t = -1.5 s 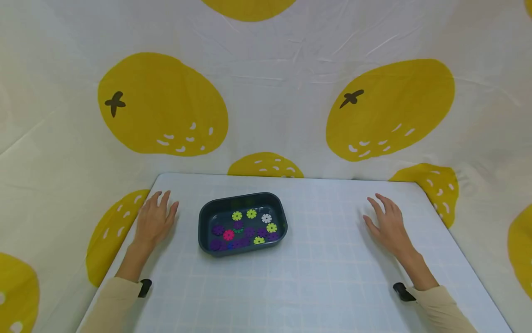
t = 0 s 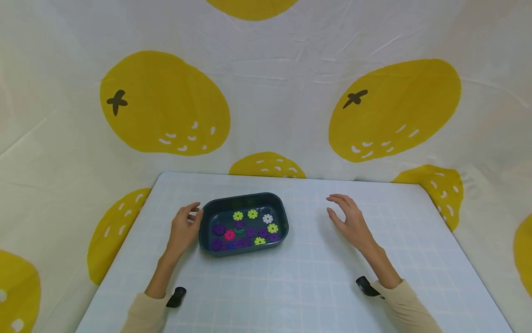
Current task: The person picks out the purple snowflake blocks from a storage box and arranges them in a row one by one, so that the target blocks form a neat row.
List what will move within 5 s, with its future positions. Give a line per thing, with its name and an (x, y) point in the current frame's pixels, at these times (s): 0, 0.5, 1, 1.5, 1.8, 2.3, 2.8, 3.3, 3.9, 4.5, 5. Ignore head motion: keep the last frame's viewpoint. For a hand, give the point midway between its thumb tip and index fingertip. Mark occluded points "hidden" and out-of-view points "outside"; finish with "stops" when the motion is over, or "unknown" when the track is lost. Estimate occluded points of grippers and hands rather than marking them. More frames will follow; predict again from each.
purple snowflake block: (262, 233) (262, 233) (262, 233) (262, 233) (262, 233) (262, 233) (262, 233) (262, 233) (260, 229) (263, 218) (280, 203)
right hand: (328, 206) (309, 208) (286, 211) (268, 217) (259, 220) (252, 227) (256, 236) (257, 238) (253, 237) (260, 221) (282, 204)

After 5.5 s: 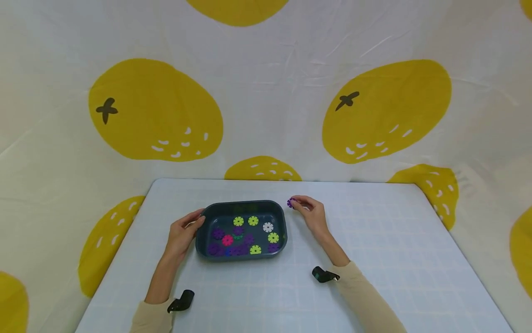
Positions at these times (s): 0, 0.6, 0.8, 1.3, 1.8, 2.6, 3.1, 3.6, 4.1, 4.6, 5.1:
purple snowflake block: (273, 248) (273, 248) (273, 248) (273, 248) (273, 248) (273, 248) (273, 248) (270, 246) (268, 244) (266, 234) (268, 217)
right hand: (291, 201) (292, 207) (293, 207) (295, 208) (287, 203) (261, 225) (259, 240) (264, 250) (266, 250) (261, 237) (268, 219)

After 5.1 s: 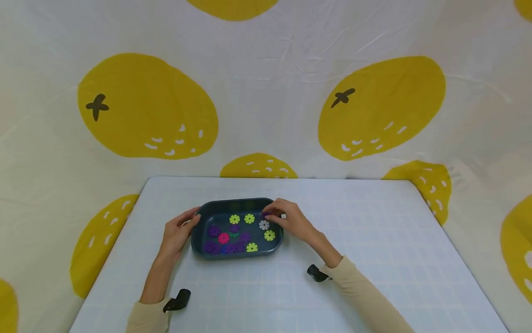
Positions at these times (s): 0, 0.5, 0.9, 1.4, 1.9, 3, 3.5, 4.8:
purple snowflake block: (264, 216) (282, 201) (296, 200) (305, 204) stops
right hand: (264, 217) (283, 201) (298, 200) (306, 203) (304, 205) (297, 201) (278, 199) (234, 226)

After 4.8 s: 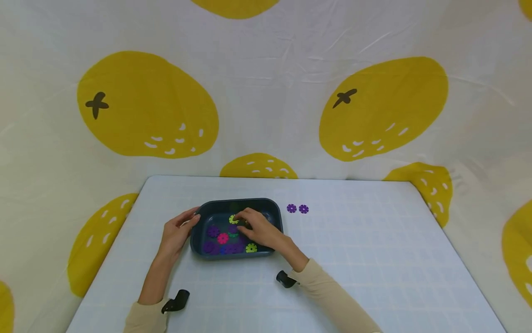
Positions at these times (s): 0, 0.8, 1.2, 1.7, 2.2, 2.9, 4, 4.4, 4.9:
purple snowflake block: (233, 229) (233, 229) (235, 229) (234, 219) (246, 198) (270, 192) (307, 199) (313, 205) (314, 208)
right hand: (234, 227) (231, 232) (232, 232) (231, 223) (247, 200) (271, 192) (310, 199) (315, 204) (316, 207)

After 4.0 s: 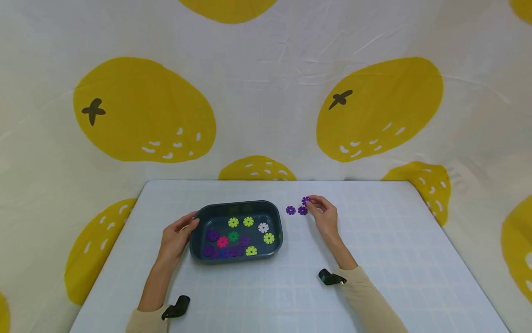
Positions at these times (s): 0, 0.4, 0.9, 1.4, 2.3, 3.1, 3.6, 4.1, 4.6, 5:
purple snowflake block: (306, 201) (312, 206) (313, 209) (314, 210) hidden (314, 211) stops
right hand: (308, 200) (313, 205) (315, 208) (317, 210) (294, 203) (258, 216) (243, 227) (239, 240) stops

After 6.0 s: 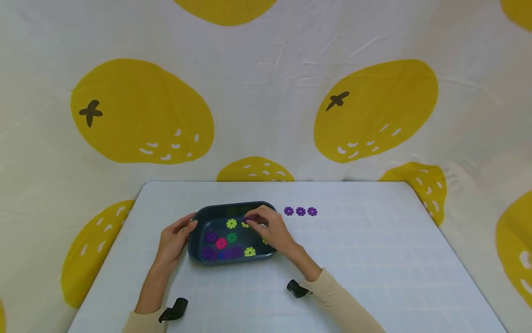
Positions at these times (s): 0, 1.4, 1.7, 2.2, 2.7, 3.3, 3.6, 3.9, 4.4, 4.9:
purple snowflake block: (247, 219) (295, 204) (305, 204) (318, 205) (323, 210) stops
right hand: (246, 223) (296, 205) (306, 204) (320, 204) (326, 210) (325, 210) (326, 208) (321, 205) (304, 204) (280, 206)

